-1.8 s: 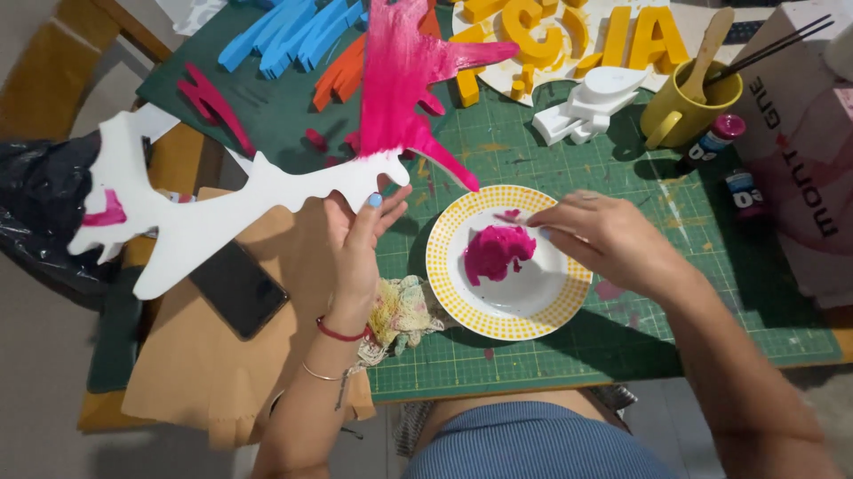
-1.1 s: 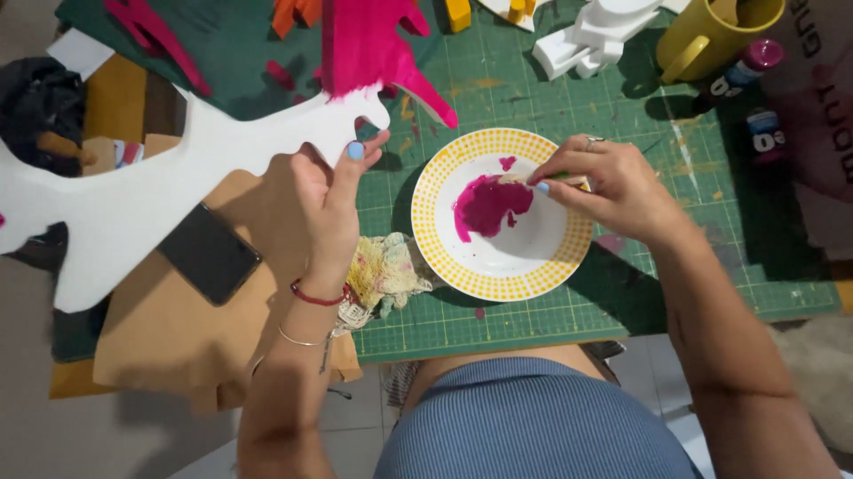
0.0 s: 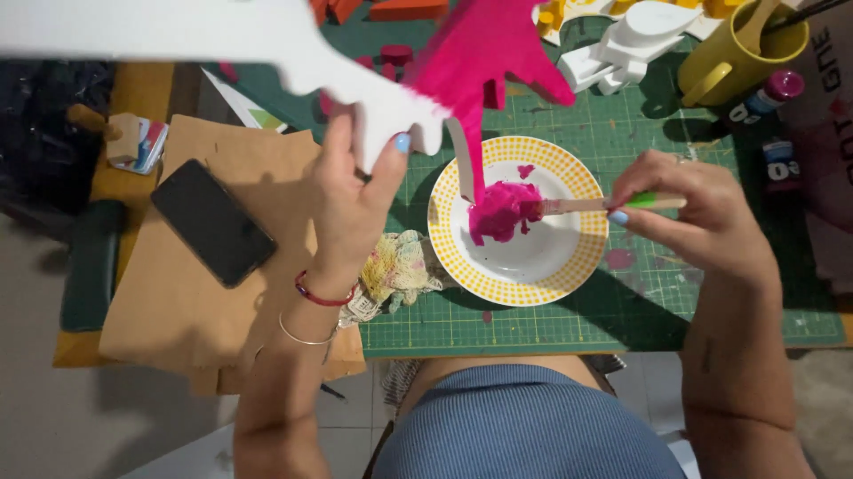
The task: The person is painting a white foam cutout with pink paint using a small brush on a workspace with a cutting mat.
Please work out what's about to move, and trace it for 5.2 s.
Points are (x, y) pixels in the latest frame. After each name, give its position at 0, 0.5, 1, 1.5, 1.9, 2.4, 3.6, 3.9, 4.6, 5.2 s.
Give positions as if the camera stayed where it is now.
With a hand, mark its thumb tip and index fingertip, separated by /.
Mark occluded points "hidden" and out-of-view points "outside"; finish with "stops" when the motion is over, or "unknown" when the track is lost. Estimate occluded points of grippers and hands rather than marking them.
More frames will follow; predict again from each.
white and pink foam cutout: (349, 82) (455, 37) (492, 25) (526, 30) (528, 29) (532, 33) (524, 17) (531, 20) (518, 20) (523, 21)
small wooden-handled paintbrush: (589, 205) (607, 224) (518, 224) (510, 219) (508, 227) (509, 233) (522, 202) (517, 200) (526, 189) (525, 210)
left hand: (394, 143)/(370, 116) (463, 76)/(422, 17) (486, 97)/(450, 74) (509, 109)/(486, 19) (509, 110)/(489, 20) (509, 108)/(493, 16) (509, 115)/(484, 77) (508, 118)/(487, 69) (501, 112)/(484, 44) (508, 117)/(476, 108)
right hand: (614, 215)/(614, 206) (644, 242)/(641, 239) (531, 256)/(530, 242) (511, 249)/(519, 231) (511, 256)/(515, 242) (512, 268)/(517, 253) (528, 234)/(529, 214) (521, 226)/(525, 209) (531, 219)/(531, 194) (526, 243)/(529, 223)

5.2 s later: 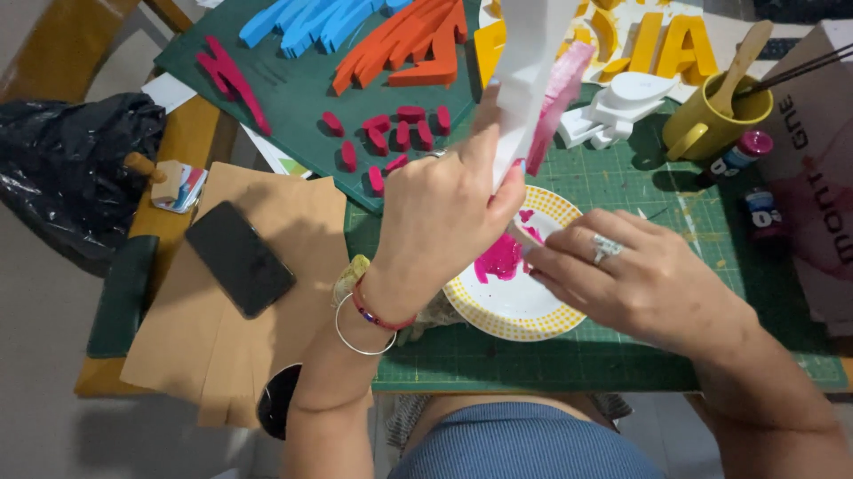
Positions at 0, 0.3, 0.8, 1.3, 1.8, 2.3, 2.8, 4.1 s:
white and pink foam cutout: (522, 85) (520, 79) (513, 77) (498, 85) (496, 90) (502, 90) (505, 90) (508, 87)
small wooden-handled paintbrush: (528, 238) (543, 222) (560, 223) (599, 220) (573, 212) (558, 225) (543, 216) (551, 219)
left hand: (512, 161)/(484, 153) (510, 158)/(482, 147) (505, 160)/(486, 97) (495, 158)/(469, 126) (498, 156)/(471, 115) (499, 159)/(476, 124) (501, 160)/(480, 107) (501, 161)/(483, 113)
right hand: (529, 268)/(531, 249) (554, 246)/(555, 234) (573, 254)/(575, 236) (641, 201)/(611, 205) (576, 214)/(561, 210) (551, 238)/(556, 229) (535, 238)/(535, 215) (542, 236)/(553, 224)

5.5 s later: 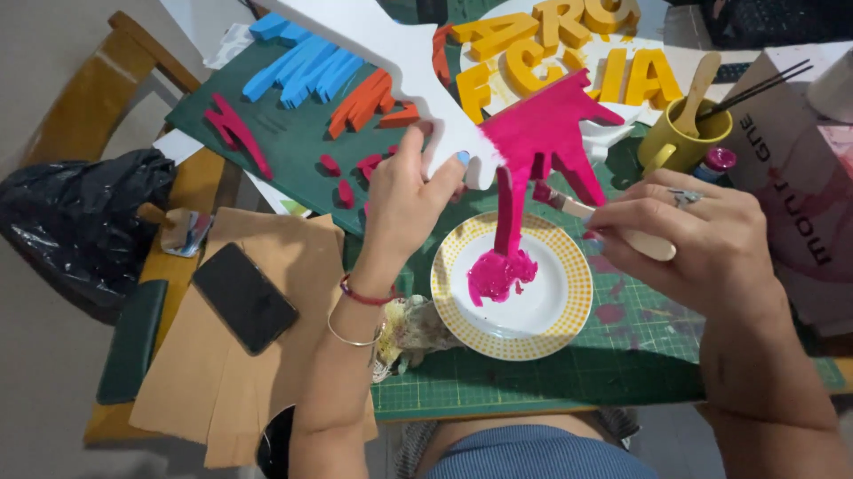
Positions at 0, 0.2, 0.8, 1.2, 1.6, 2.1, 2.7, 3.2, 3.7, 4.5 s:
small wooden-handled paintbrush: (593, 217) (594, 224) (582, 231) (542, 243) (551, 239) (540, 228) stops
left hand: (455, 161)/(443, 140) (461, 166)/(455, 141) (461, 166)/(458, 130) (465, 180)/(449, 138) (460, 180)/(445, 139) (463, 180)/(450, 132) stops
right hand: (596, 231)/(595, 225) (593, 244)/(597, 240) (591, 251)/(589, 245) (535, 262)/(542, 248) (540, 265)/(553, 250) (531, 259)/(541, 242) stops

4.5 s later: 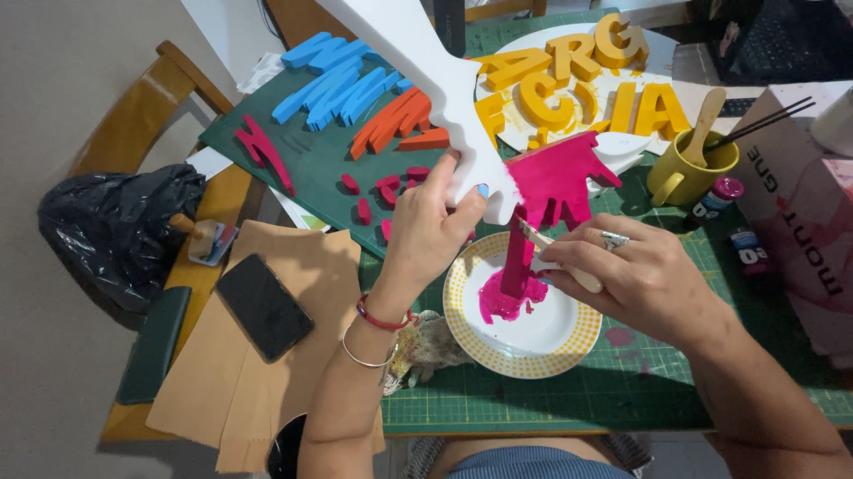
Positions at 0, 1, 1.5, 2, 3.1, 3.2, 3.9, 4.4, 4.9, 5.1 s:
white and pink foam cutout: (461, 124) (461, 125) (457, 122) (457, 123) (443, 120) (444, 119) (447, 121) (444, 117) (434, 112) (435, 111)
small wooden-handled paintbrush: (546, 245) (541, 242) (545, 247) (545, 245) (548, 249) (547, 244) (553, 235) (561, 239) stops
left hand: (477, 193)/(466, 152) (479, 191)/(468, 151) (476, 189)/(467, 153) (476, 189)/(469, 152) (463, 176)/(464, 145) (463, 179)/(460, 139) (467, 180)/(466, 143) (464, 177)/(462, 136) (453, 169)/(455, 137) (457, 170)/(458, 134)
right hand: (543, 276)/(549, 258) (532, 265)/(537, 246) (534, 271)/(546, 260) (537, 271)/(546, 259) (542, 279)/(551, 263) (541, 273)/(550, 257) (539, 262)/(551, 242) (552, 269)/(563, 254) (571, 280)/(569, 257) (560, 272)/(559, 256)

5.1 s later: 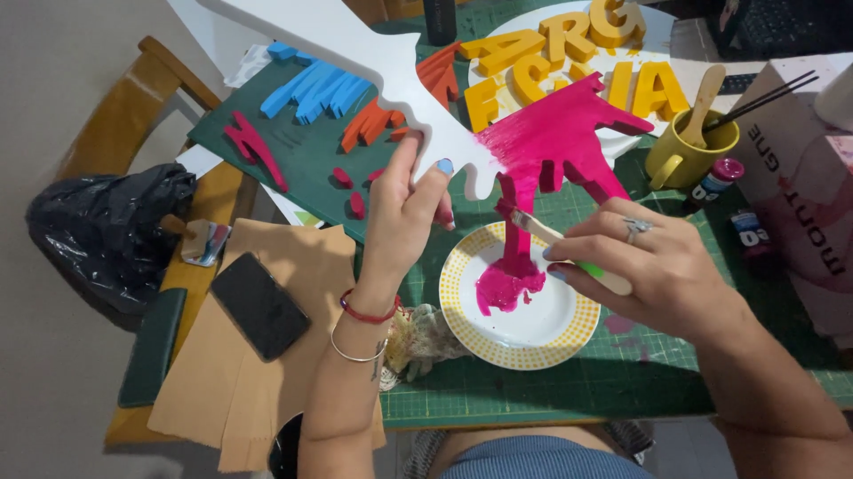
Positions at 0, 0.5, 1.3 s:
right hand: (554, 270)/(552, 254) (536, 256)/(544, 240) (552, 257)/(551, 241)

